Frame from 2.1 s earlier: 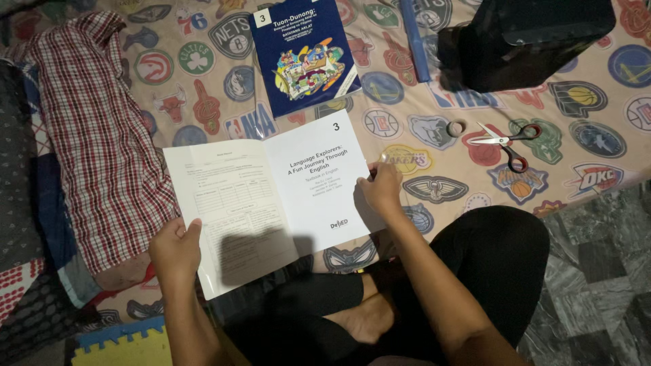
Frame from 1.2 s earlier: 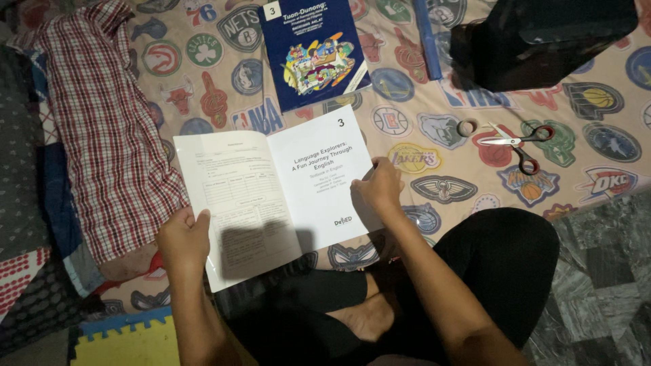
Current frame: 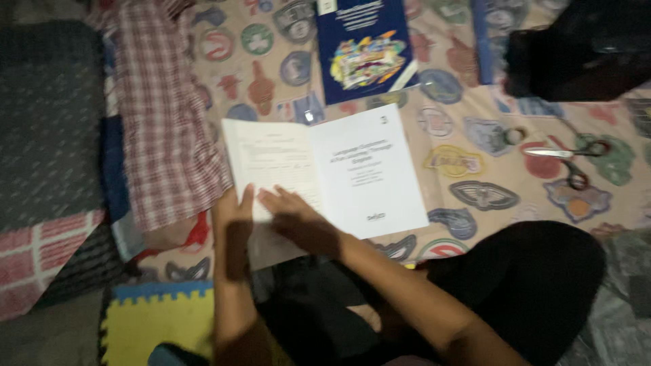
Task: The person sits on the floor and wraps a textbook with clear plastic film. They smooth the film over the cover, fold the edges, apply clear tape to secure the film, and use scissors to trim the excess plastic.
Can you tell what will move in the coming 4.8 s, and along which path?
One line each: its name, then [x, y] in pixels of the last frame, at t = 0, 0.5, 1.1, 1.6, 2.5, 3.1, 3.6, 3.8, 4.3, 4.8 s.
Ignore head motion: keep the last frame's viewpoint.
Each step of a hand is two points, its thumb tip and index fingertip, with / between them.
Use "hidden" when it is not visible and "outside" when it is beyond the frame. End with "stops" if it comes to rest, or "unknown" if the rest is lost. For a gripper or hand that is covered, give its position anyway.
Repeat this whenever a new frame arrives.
left hand: [252, 182]/[248, 189] [243, 193]/[252, 194] [252, 187]/[249, 190] [243, 196]/[252, 194] [252, 187]/[256, 174] [258, 190]/[260, 177] [250, 191]/[236, 165] [254, 192]/[253, 180] [247, 192]/[233, 182] [255, 184]/[232, 164]
right hand: [274, 230]/[259, 197] [273, 225]/[261, 199] [277, 225]/[262, 198] [276, 226]/[261, 201] [292, 216]/[281, 192] [301, 206]/[303, 175] [282, 226]/[291, 187] [283, 224]/[288, 190] [286, 218]/[290, 187] [323, 189]/[318, 165]

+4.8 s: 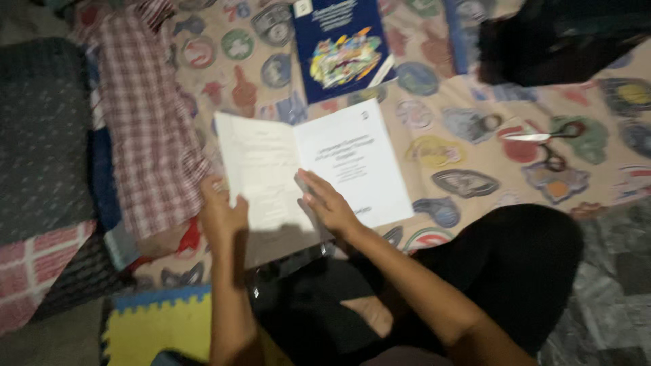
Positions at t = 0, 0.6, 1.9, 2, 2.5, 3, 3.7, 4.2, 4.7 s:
light blue English textbook: [313, 181] [312, 177] [320, 180] [321, 181] [326, 177] [332, 179] [328, 181] [327, 182] [321, 181]
clear plastic film sheet: [317, 185] [317, 182] [325, 185] [327, 186] [332, 181] [337, 183] [333, 185] [332, 186] [326, 185]
piece of clear tape: hidden hidden hidden hidden [525, 25] [414, 90] [279, 171] stops
left hand: [239, 196]/[216, 178] [258, 187]/[237, 170] [269, 190]/[247, 174] [271, 190]/[249, 174] [279, 186]/[260, 169] [279, 185]/[276, 173] [275, 193]/[255, 164] stops
right hand: [305, 197]/[300, 174] [453, 109]/[447, 108] [542, 30]/[520, 40] [537, 29]/[521, 40] [539, 28]/[535, 34] [429, 88]/[422, 92] [284, 175]/[289, 174] [279, 177]/[289, 172] [282, 180]/[302, 172]

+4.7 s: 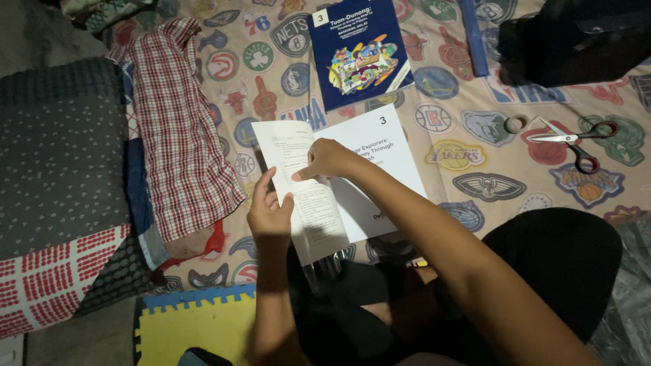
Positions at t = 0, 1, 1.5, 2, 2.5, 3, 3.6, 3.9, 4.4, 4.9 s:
light blue English textbook: [339, 183] [338, 182] [336, 179] [338, 180] [339, 181] [336, 175] stops
clear plastic film sheet: [344, 187] [343, 187] [341, 185] [343, 185] [344, 186] [341, 179] stops
piece of clear tape: hidden hidden hidden [556, 60] [592, 29] [373, 149] [328, 205] [324, 209] [322, 220] [310, 235]
left hand: [291, 197]/[273, 170] [297, 192]/[290, 169] [294, 192]/[288, 169] [296, 191]/[289, 169] [297, 191]/[291, 169] [297, 194]/[293, 187] [300, 226]/[300, 210] [302, 236]/[298, 210] [308, 241]/[294, 204] [318, 249]/[296, 201]
right hand: [299, 182]/[319, 174] [486, 93]/[483, 92] [544, 73]/[561, 61] [561, 67]/[562, 67] [589, 42]/[586, 45] [385, 158]/[384, 159] [338, 202]/[334, 204] [335, 204]/[332, 208] [329, 215]/[326, 216] [312, 238]/[316, 234]

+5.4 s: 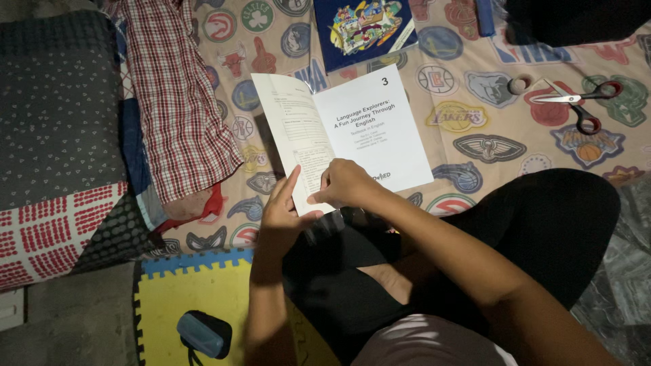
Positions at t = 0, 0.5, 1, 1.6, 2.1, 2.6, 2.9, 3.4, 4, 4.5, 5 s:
light blue English textbook: [341, 137] [336, 142] [345, 140] [394, 127] [390, 120] [395, 124] [379, 126] [349, 136] [347, 136] [348, 137] [361, 131]
clear plastic film sheet: [346, 141] [341, 147] [350, 145] [397, 130] [394, 125] [399, 128] [382, 129] [354, 140] [352, 139] [353, 140] [363, 134]
piece of clear tape: hidden hidden hidden hidden outside outside [439, 30] [322, 78] [294, 91] [294, 93] hidden
left hand: [322, 214]/[300, 166] [310, 198]/[299, 166] [300, 148]/[298, 122] [378, 101]/[379, 75] [387, 98]/[384, 71] [380, 90]/[374, 72] [335, 107]/[333, 82] [286, 118]/[284, 96] [286, 116]/[275, 87] [287, 115]/[283, 90] [300, 96]/[292, 75]
right hand: [313, 204]/[331, 199] [358, 150]/[361, 155] [510, 67]/[506, 68] outside/[630, 1] outside outside [454, 26]/[451, 32] [327, 78]/[326, 83] [296, 91]/[301, 97] [296, 95]/[308, 98] [359, 89]/[358, 94]

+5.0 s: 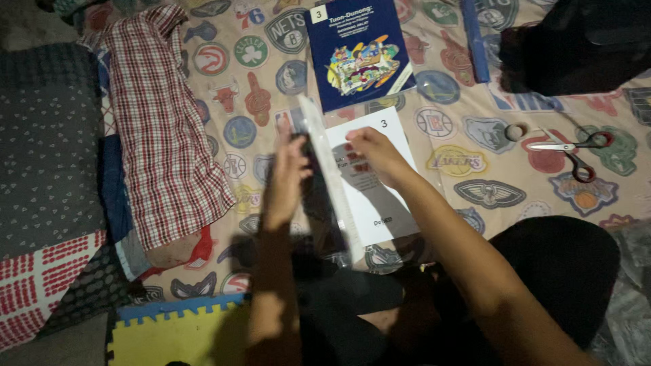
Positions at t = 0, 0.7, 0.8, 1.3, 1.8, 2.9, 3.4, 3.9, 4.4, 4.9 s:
light blue English textbook: [356, 183] [369, 177] [371, 177] [365, 175] [374, 167] [375, 172] [374, 172] [384, 177] [383, 177] [371, 177]
clear plastic film sheet: [358, 186] [376, 182] [376, 181] [369, 178] [377, 172] [382, 178] [380, 179] [386, 181] [383, 181] [371, 180]
left hand: [293, 148]/[283, 123] [384, 192]/[368, 159] [383, 194]/[367, 161] [373, 177]/[359, 150] [368, 161]/[341, 122] [415, 151]/[401, 145] [404, 150]/[393, 149] [400, 152]/[390, 152] [393, 158]/[379, 159] [378, 159]/[367, 161]
right hand: [352, 137]/[350, 139] [408, 160]/[409, 145] [410, 159]/[412, 142] [402, 169]/[405, 138] [403, 136]/[399, 111] [422, 178]/[420, 171] [437, 169]/[436, 162] [438, 169]/[438, 162] [425, 170]/[434, 149] [392, 175]/[396, 158]

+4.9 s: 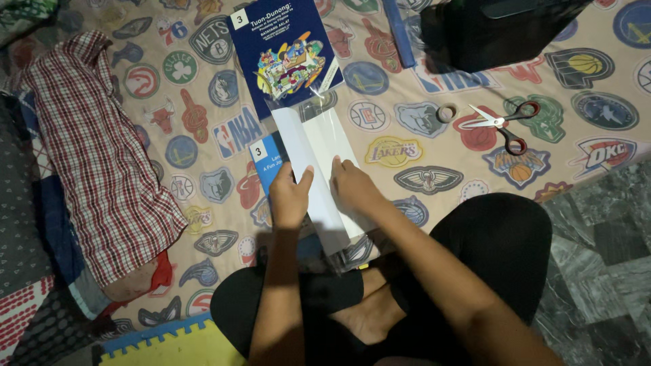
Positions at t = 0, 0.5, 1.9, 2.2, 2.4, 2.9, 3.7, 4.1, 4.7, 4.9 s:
left hand: [311, 167]/[302, 170] [336, 159]/[323, 150] [285, 189]/[260, 168] [285, 190]/[259, 170] [284, 190]/[258, 170] [283, 190]/[254, 172] [356, 182]/[324, 153] [359, 180]/[336, 149] [363, 188]/[334, 156] [335, 178]/[338, 166]
right hand: [336, 177]/[339, 160] [347, 174]/[339, 160] [352, 179]/[348, 163] [351, 178]/[340, 159] [343, 175]/[337, 148] [345, 177]/[334, 151] [357, 177]/[348, 160] [356, 170]/[344, 152] [336, 155]/[330, 143] [332, 154]/[325, 138]

